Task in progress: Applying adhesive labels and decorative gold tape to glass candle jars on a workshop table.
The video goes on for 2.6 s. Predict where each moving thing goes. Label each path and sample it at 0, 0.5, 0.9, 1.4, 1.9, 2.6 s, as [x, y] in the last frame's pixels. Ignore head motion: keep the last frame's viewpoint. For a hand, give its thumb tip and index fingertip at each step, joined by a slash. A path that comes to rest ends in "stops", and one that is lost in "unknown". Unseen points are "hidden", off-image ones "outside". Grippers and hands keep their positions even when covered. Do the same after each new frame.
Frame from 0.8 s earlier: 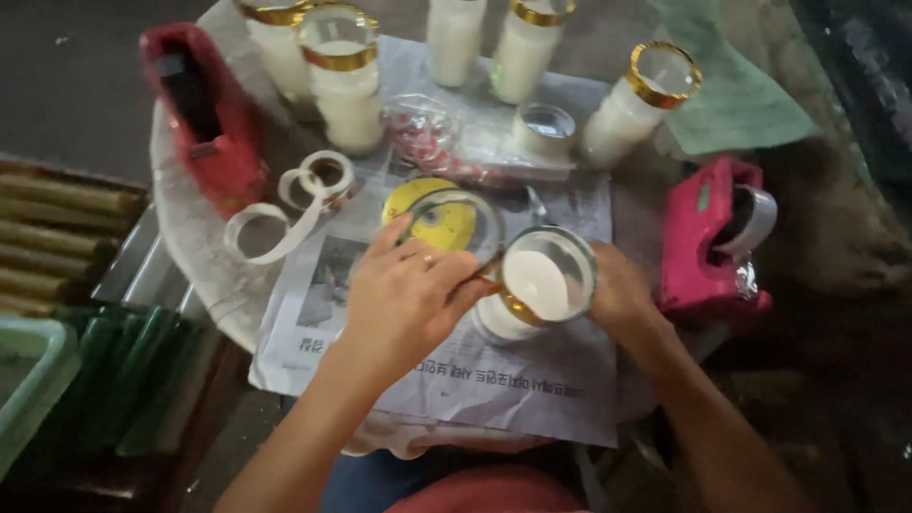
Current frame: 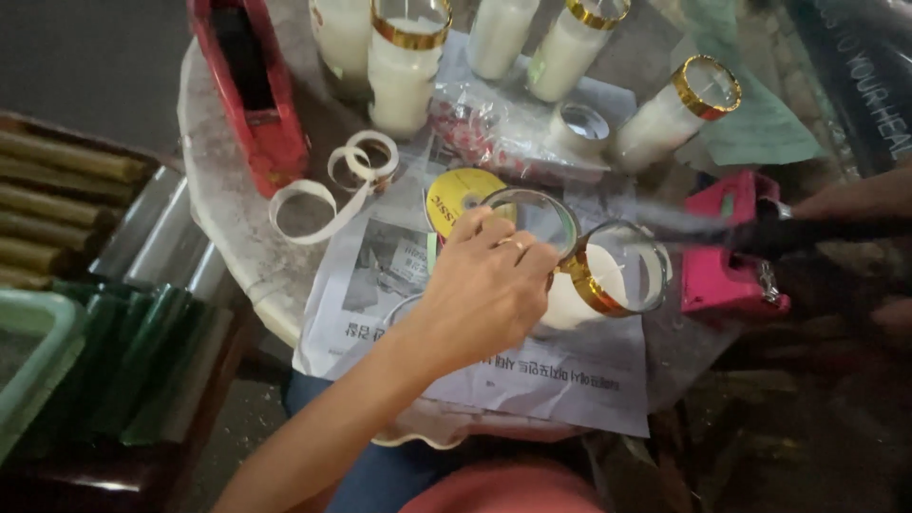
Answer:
gold tape roll: [529, 228] [537, 208] [543, 208] [378, 219] [385, 233] [385, 233]
black-handled scissors: [627, 237] [670, 252] [635, 251] [677, 210] [626, 246] [626, 246]
left hand: [530, 264]/[533, 271] [528, 241]/[529, 267] [541, 240]/[537, 260] [408, 252]/[401, 253] [601, 324]/[588, 226] [626, 309]/[550, 197]

